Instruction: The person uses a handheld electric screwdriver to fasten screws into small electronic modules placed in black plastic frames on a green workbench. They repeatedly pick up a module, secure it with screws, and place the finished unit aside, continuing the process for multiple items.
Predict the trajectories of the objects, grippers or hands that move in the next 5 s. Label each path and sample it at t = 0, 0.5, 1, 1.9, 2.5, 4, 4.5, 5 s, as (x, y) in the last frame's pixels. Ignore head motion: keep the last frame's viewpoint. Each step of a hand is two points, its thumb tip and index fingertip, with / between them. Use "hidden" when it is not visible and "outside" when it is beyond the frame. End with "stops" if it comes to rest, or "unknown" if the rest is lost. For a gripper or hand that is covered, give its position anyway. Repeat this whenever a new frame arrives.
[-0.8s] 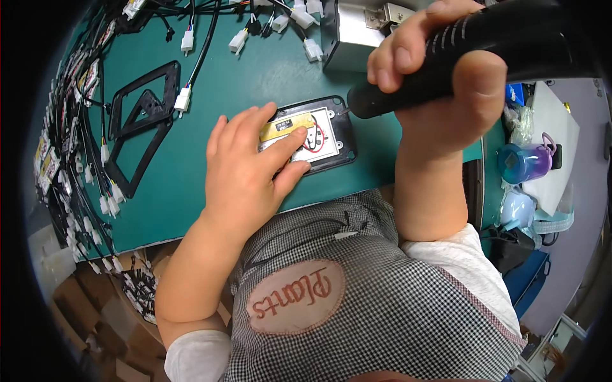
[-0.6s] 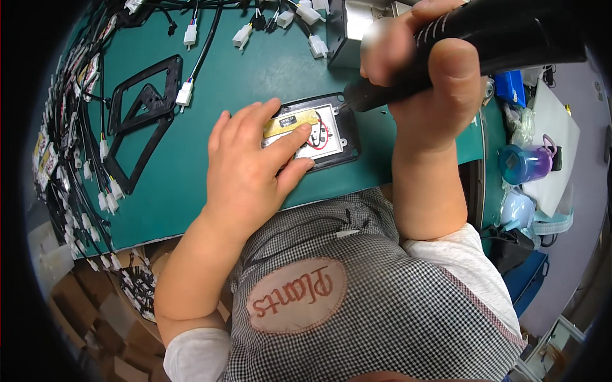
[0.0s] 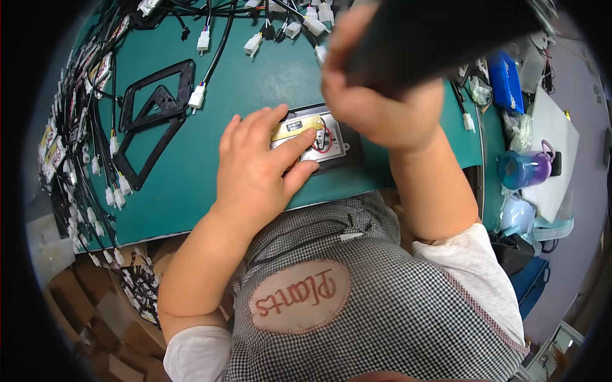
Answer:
black electric screwdriver: (430, 43) (447, 53) (526, 55) (461, 104) (527, 88) (241, 137) (264, 150) (422, 52)
electronic module in black frame: (308, 138) (308, 138) (308, 138) (308, 138) (308, 138) (269, 148) (267, 146) (261, 136)
left hand: (307, 169)/(310, 138) (305, 167)/(308, 135) (306, 167)/(307, 134) (306, 165)/(310, 134) (305, 167)/(307, 136) (267, 173)/(266, 141) (269, 175)/(267, 144) (228, 171)/(226, 138)
right hand: (324, 124)/(334, 42) (360, 93)/(372, 44) unknown

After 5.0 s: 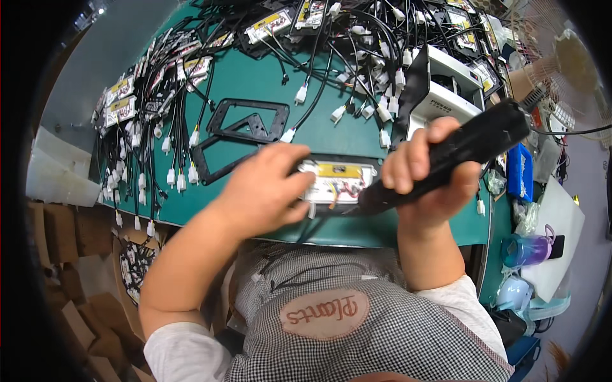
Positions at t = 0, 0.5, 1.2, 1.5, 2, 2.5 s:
black electric screwdriver: (447, 158) (460, 152) (435, 155) (438, 154) (460, 160) (449, 162)
empty black plastic frame: hidden hidden hidden (215, 21) (325, 191) (334, 197)
right hand: (483, 174)/(435, 130) (496, 176)/(438, 141) (476, 166)/(426, 149) (481, 167)/(428, 146) (513, 175)/(457, 134) (501, 170)/(453, 135)

